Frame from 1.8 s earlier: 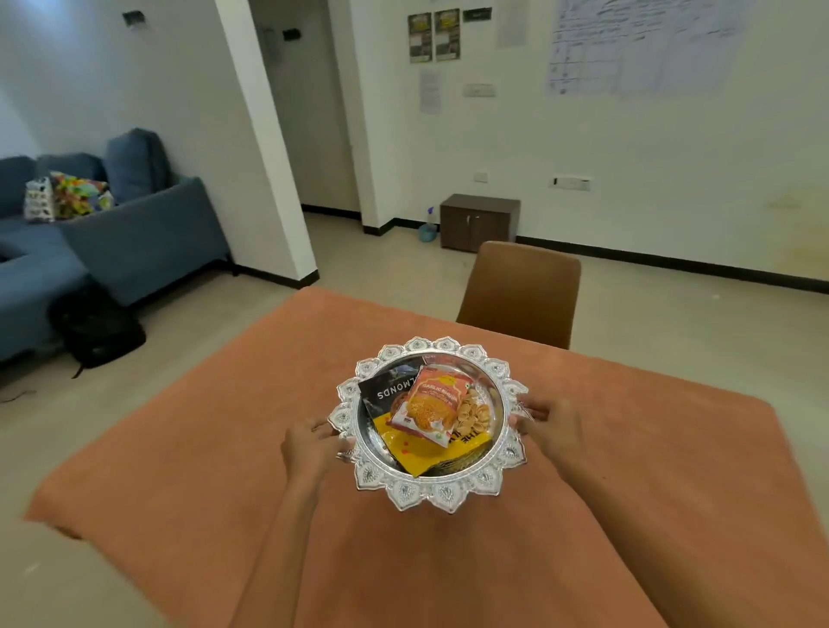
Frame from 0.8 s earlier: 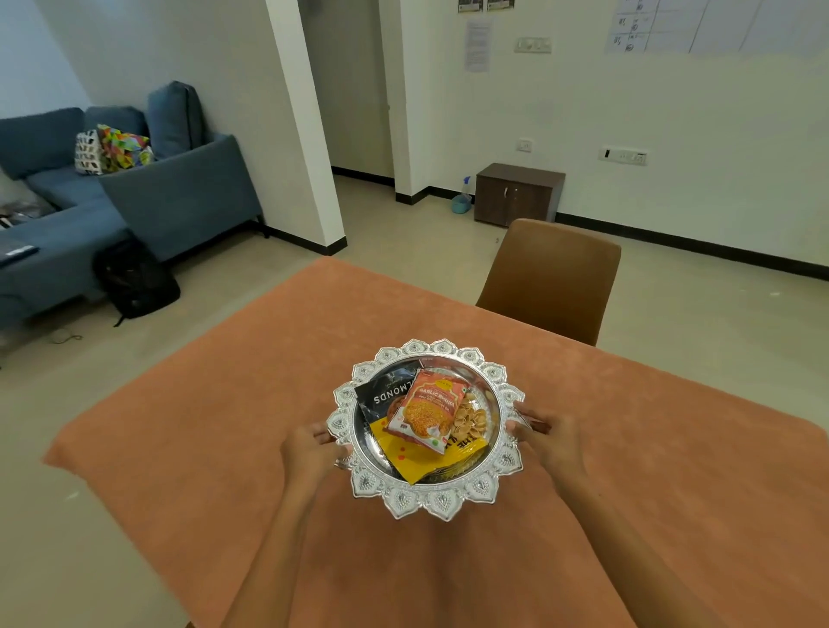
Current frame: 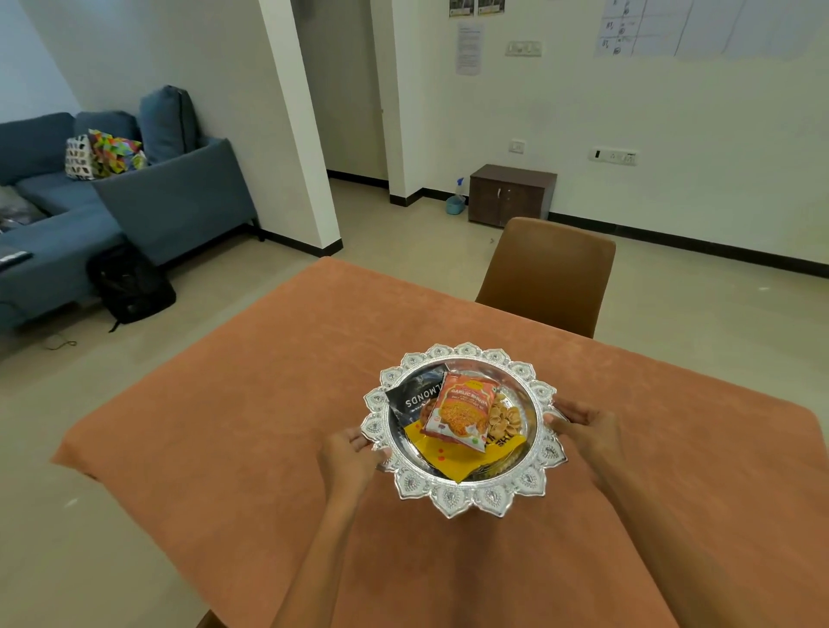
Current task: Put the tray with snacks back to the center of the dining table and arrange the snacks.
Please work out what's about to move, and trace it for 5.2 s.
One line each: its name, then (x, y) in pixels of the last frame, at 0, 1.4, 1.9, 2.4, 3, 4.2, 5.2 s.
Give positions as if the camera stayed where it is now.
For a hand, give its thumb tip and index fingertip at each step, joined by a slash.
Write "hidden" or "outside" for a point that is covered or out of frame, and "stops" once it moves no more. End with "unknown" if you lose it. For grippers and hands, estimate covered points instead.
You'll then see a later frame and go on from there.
handful of nut shells: (505, 420) (493, 423) (483, 407) (447, 433) (413, 446) (429, 448) (418, 458)
red-orange snack packet: (462, 409) (437, 413) stops
left hand: (389, 456)/(376, 435) (420, 411)/(444, 397) (443, 405)/(467, 391) (448, 413)/(466, 400) (417, 424)/(442, 412) (427, 427)/(454, 414) (417, 435)/(447, 421)
right hand: (546, 425)/(554, 402) (495, 431)/(489, 431) (480, 420)/(469, 407) (486, 396)/(465, 390) (466, 440)/(467, 412) (488, 399)/(481, 397) (466, 461)/(464, 445)

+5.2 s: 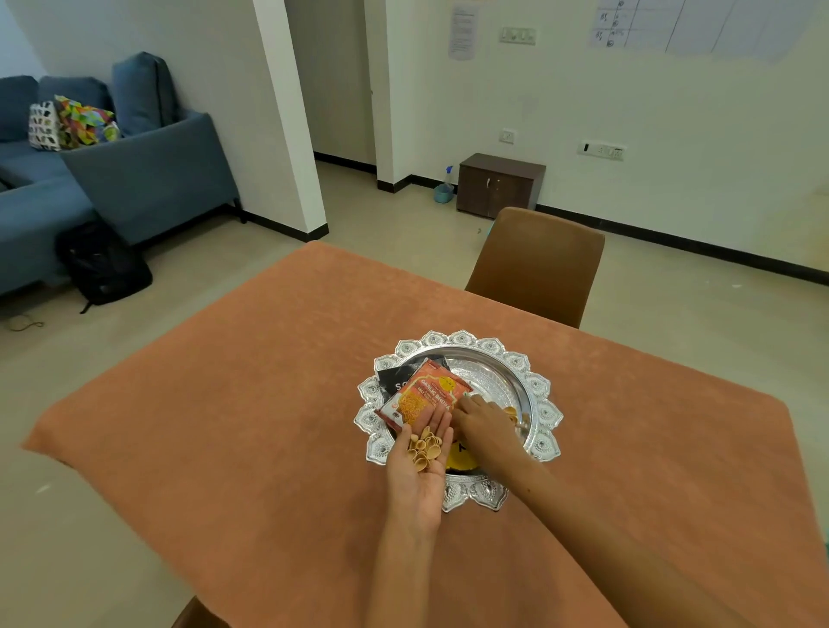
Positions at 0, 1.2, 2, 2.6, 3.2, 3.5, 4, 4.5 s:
handful of nut shells: (425, 448) (440, 458) (454, 457) (471, 453) (441, 453) (445, 455) (412, 456) (424, 460)
yellow nut packet: (460, 449) (484, 447) (484, 447) (484, 447) (484, 447) (484, 447) (465, 443) (471, 442)
left hand: (413, 423)/(445, 410) (430, 435)/(458, 423) (442, 434)/(470, 424) (464, 428)/(478, 422) (435, 432)/(458, 421) (436, 435)/(458, 422) (407, 435)/(431, 421) (416, 443)/(443, 430)
right hand: (459, 450)/(457, 434) (460, 418)/(452, 416) (510, 428)/(496, 424) (466, 428)/(461, 412) (503, 422)/(493, 422) (466, 405)/(463, 403) (476, 432)/(467, 418) (472, 408)/(464, 407)

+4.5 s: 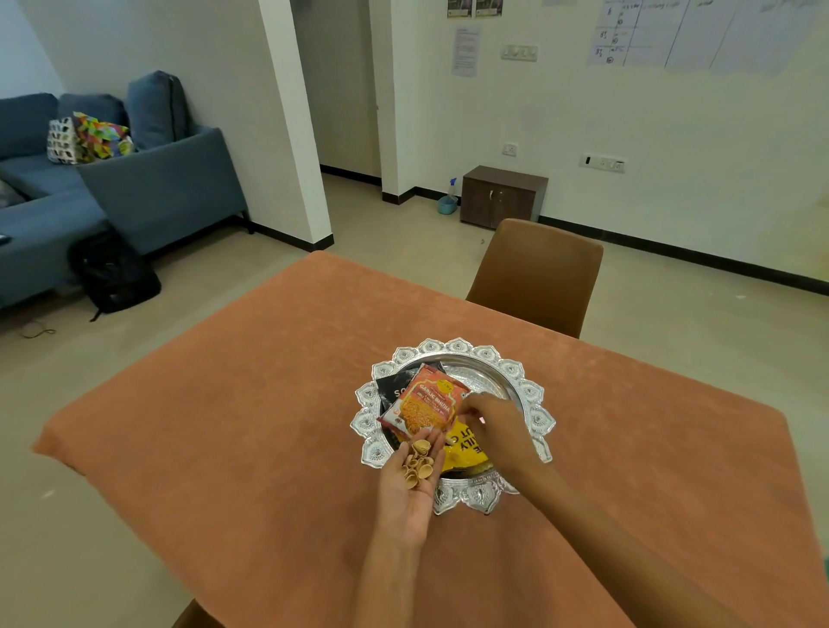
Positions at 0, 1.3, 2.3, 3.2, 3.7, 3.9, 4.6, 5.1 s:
handful of nut shells: (417, 462) (430, 461) (447, 448) stops
yellow nut packet: (461, 448) (461, 448) (477, 436) (482, 432) stops
left hand: (410, 445)/(435, 432) (425, 436)/(439, 428) (438, 433)/(461, 423) (439, 429)/(461, 422) stops
right hand: (465, 413)/(458, 411) (429, 440)/(429, 430) (485, 402)/(478, 402) (502, 417)/(493, 409) (487, 402)/(486, 405) (471, 401)/(467, 401) (489, 400)/(479, 401) (474, 390)/(473, 395)

